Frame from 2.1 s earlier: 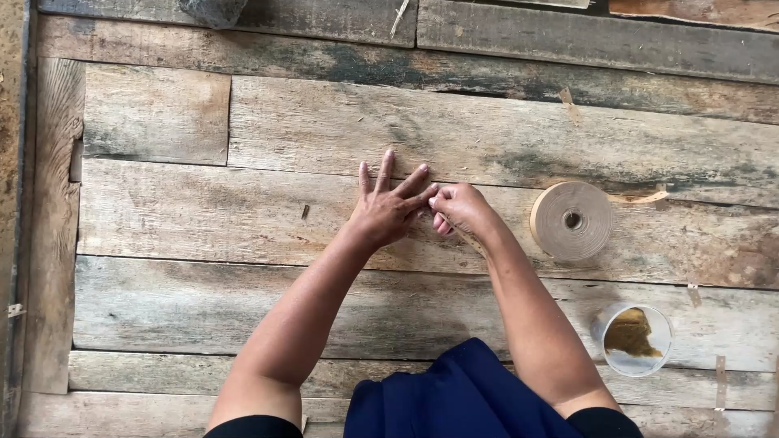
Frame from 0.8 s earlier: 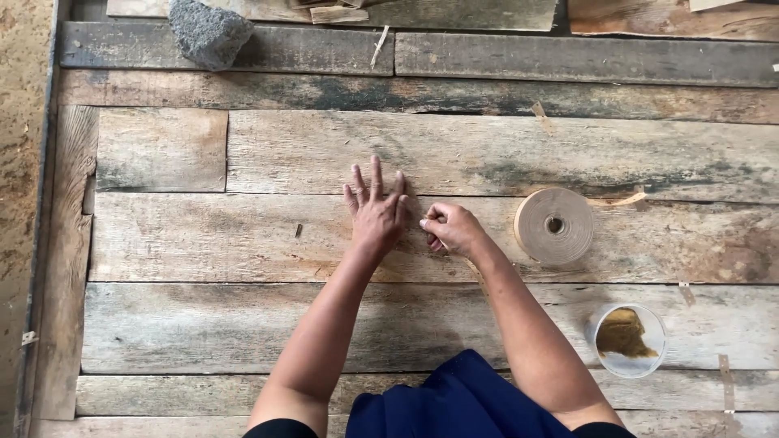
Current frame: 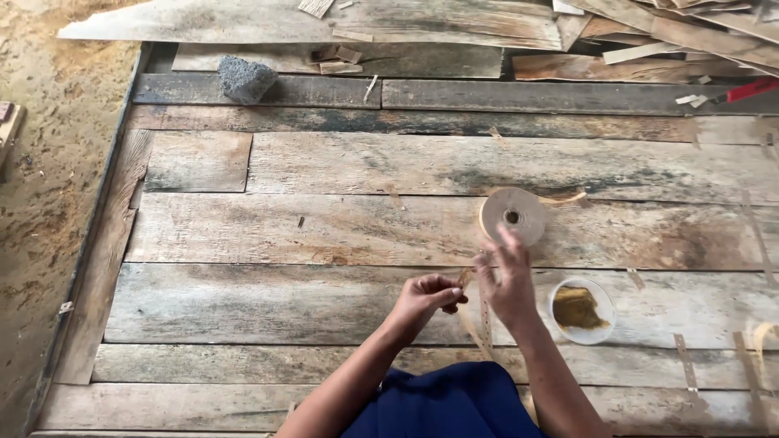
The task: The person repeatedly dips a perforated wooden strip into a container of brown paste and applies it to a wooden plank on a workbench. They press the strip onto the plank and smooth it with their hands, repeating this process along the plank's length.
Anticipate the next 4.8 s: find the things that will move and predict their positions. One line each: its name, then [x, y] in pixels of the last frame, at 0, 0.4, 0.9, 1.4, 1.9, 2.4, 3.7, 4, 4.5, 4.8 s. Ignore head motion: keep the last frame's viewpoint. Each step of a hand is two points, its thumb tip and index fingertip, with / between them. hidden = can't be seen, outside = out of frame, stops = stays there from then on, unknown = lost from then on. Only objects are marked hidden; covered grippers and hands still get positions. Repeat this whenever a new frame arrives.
clear plastic cup with brown contents: [581, 310] [579, 303] [449, 298] stops
long perforated tan strip: [470, 326] [500, 390] [519, 432] [460, 354] [504, 327] [449, 304] [446, 350] [414, 371] [307, 367] [286, 392]
left hand: [461, 291]/[461, 284] [473, 364]/[477, 353] [495, 425]/[494, 395] [416, 331]/[401, 313] [389, 294]/[373, 286] [410, 299]/[392, 292] [421, 377]/[409, 358] [294, 364]/[271, 340] [233, 386]/[219, 386] [253, 391]/[255, 375]
right hand: [477, 257]/[480, 241] [602, 304]/[607, 280] [469, 302]/[477, 276] [484, 377]/[480, 377] [580, 356]/[575, 351] [466, 331]/[465, 290] [426, 377]/[428, 377] [336, 384]/[339, 397] [300, 372]/[304, 381] [280, 367]/[279, 376]

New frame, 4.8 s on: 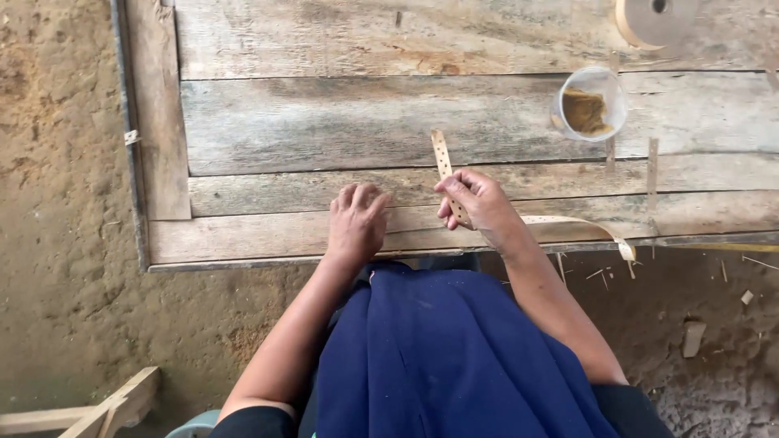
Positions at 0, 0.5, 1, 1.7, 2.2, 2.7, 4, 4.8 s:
long perforated tan strip: [455, 201] [408, 215] [407, 215] [403, 221] [497, 244] [497, 244] [510, 233] [520, 236]
left hand: [386, 217]/[388, 199] [376, 192]/[388, 161] [387, 184]/[403, 158] [385, 185]/[402, 156] [403, 172]/[402, 154] [406, 194]/[402, 157] [399, 224]/[401, 157] [402, 188]/[374, 107]
right hand: [447, 175]/[441, 187] [399, 188]/[393, 196] [398, 187]/[394, 197] [400, 225]/[397, 235] [396, 227]/[398, 240] [396, 229]/[392, 240] [394, 225]/[399, 236] [396, 223]/[423, 187]

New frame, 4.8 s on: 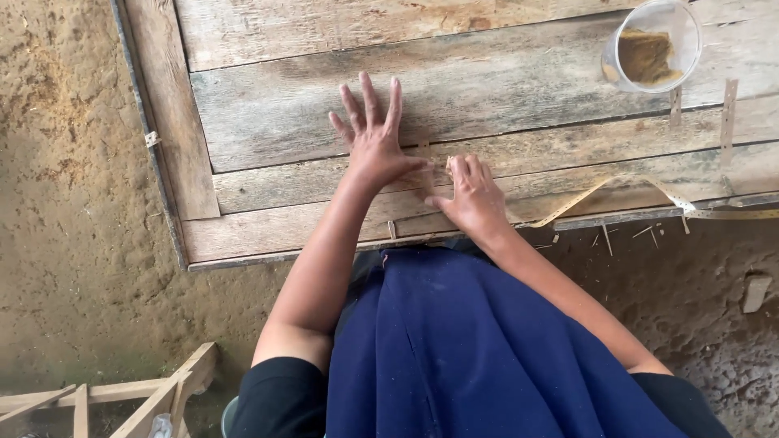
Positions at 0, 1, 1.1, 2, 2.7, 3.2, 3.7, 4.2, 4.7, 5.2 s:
long perforated tan strip: [566, 209] [525, 182] [535, 169] [606, 61] [459, 37] [440, 55] [444, 64] [643, 106] [509, 32] [496, 35]
left hand: [430, 166]/[393, 79] [476, 173]/[485, 110] [522, 171]/[524, 119] [614, 89]/[573, 16] [472, 51]/outside [412, 64]/[414, 10] [424, 56]/[429, 24] [425, 62]/[433, 33] [433, 47]/[433, 16] [482, 21]/outside
right hand: [426, 204]/[453, 162] [494, 141]/[492, 133] [518, 119]/[512, 113] [624, 82]/[604, 61] [475, 60]/[470, 70] [430, 41]/[431, 57] [431, 48]/[433, 61] [443, 53]/[446, 65] outside outside

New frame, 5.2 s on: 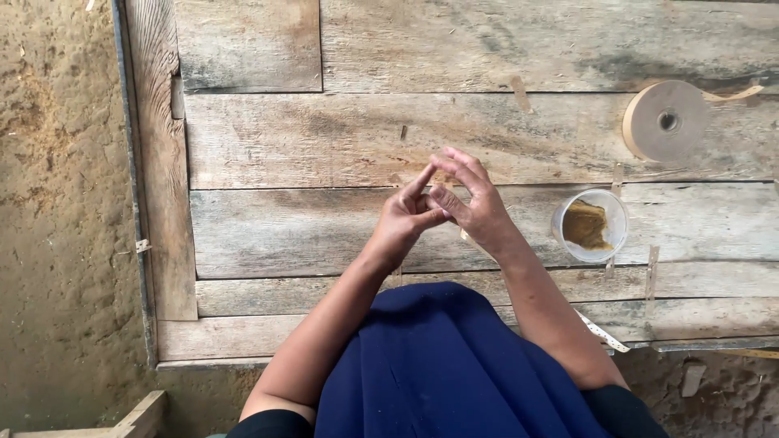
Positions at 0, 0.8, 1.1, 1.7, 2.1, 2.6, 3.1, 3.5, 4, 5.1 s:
long perforated tan strip: [463, 231] [441, 229] [516, 283] [631, 346] [733, 366] [670, 268] [578, 237] [571, 239] [550, 292] [328, 232]
left hand: [453, 213]/[435, 164] [368, 180]/[356, 178] [469, 222]/[456, 206] [650, 319]/[630, 239] [675, 374]/[678, 341] [591, 296]/[582, 305] [569, 248]/[566, 260] [582, 250]/[582, 263] [545, 317]/[560, 308] [295, 166]/[309, 155]
right hand: [429, 190]/[431, 161] [490, 264]/[482, 263] [563, 278]/[558, 253] [650, 304]/[648, 291] outside outside [608, 256]/[589, 223] [581, 259]/[565, 224] [590, 265]/[571, 220] [333, 261]/[339, 237]

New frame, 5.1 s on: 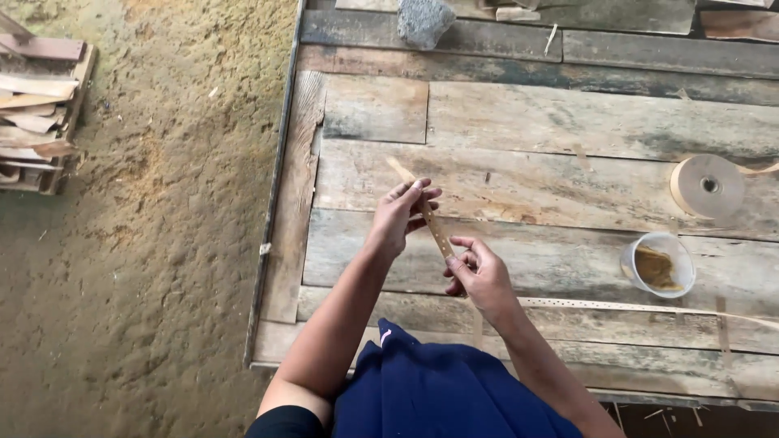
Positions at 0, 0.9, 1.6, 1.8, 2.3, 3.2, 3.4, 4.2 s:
long perforated tan strip: [441, 238] [427, 148] [425, 140] [425, 141] [425, 150] [424, 161] stops
left hand: [421, 184]/[427, 180] [428, 81]/[423, 78] [431, 66]/[421, 58] [427, 86]/[433, 78] [430, 89]/[435, 75] [431, 109]/[436, 91] [433, 117]/[435, 92] [430, 134]/[435, 104]
right hand: [449, 258]/[451, 242] [426, 156]/[427, 159] [424, 146]/[424, 152] [423, 141]/[423, 148] [423, 151]/[425, 157] [419, 148]/[421, 153] [419, 150]/[421, 155] [415, 143]/[415, 149]

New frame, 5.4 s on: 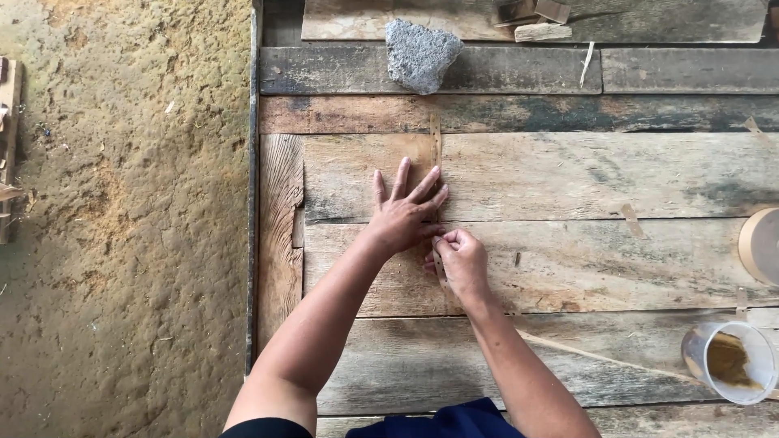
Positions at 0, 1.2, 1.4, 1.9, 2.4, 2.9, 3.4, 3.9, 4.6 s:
clear plastic cup with brown contents: [732, 361] [732, 361] [732, 361] [732, 361] [732, 361] [732, 361] [732, 361] [692, 348] [539, 373]
long perforated tan strip: [442, 275] [517, 214] [533, 238] [534, 216] [550, 270] [580, 332] [612, 410] outside [593, 391]
left hand: [442, 233]/[448, 190] [437, 232]/[437, 177] [439, 234]/[438, 178] [439, 229]/[436, 174] [438, 237]/[432, 170] [430, 212]/[428, 177] outside/[551, 416] outside outside/[478, 432]
right hand: [430, 240]/[431, 244] [427, 131]/[467, 122] [428, 138]/[471, 125] [427, 119]/[476, 102] [424, 202]/[466, 179] [410, 288]/[446, 252] [668, 365]/[717, 372] [735, 369]/[753, 368] outside

